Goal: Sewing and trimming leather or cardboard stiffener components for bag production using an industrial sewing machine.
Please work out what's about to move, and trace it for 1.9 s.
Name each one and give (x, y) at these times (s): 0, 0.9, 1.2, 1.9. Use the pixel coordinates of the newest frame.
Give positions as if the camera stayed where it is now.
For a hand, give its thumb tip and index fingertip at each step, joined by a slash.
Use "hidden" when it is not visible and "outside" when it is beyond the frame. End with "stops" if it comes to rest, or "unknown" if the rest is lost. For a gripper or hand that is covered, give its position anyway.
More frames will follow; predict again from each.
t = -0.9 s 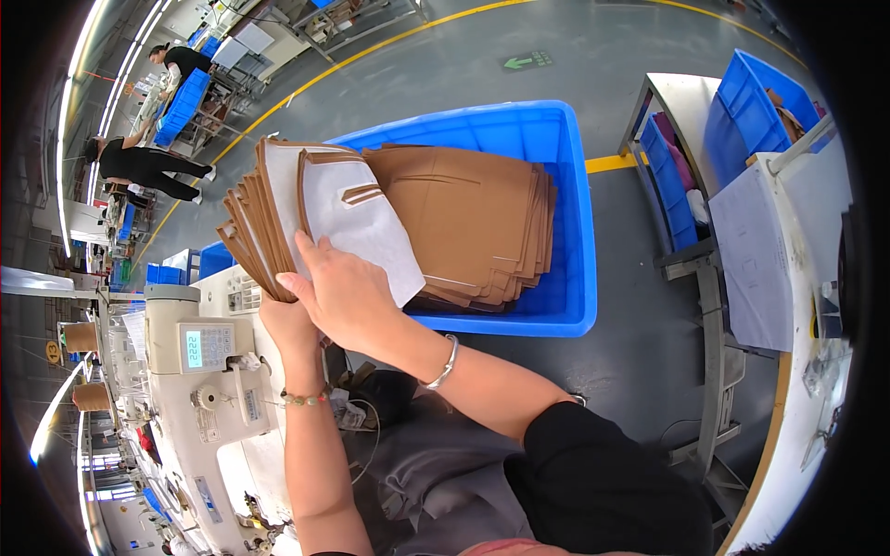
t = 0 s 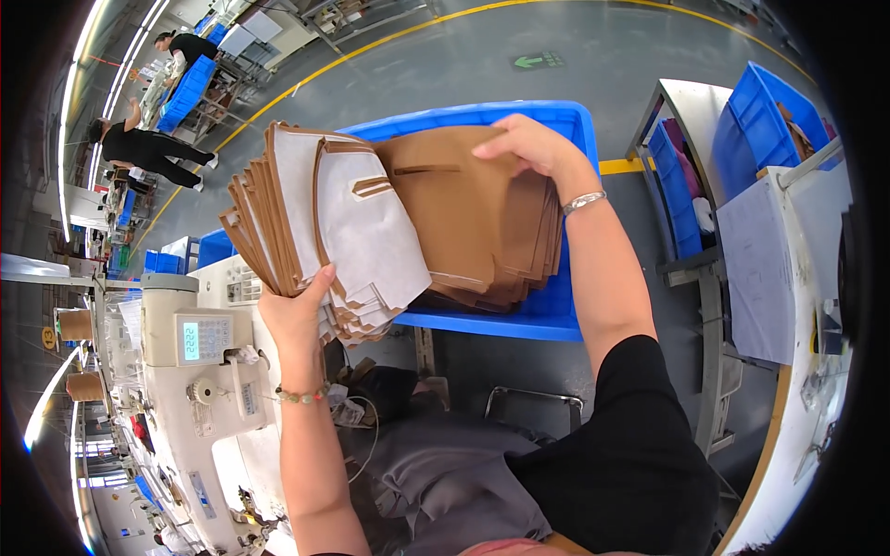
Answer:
stack of brown leather panels with white backing: (323, 229) (310, 215) (314, 214) (318, 220)
brown leather panel with white backing: (445, 202) (396, 216) (395, 214) (373, 198)
brown leather panel with white backing: hidden (485, 207) (473, 220) (420, 204)
left hand: (331, 268)/(301, 254) (406, 280)/(399, 236) (407, 297)/(394, 245) (434, 254)/(393, 241)
right hand: (477, 152)/(472, 146) (384, 207)/(360, 197) (495, 175)/(504, 158) (421, 157)/(402, 163)

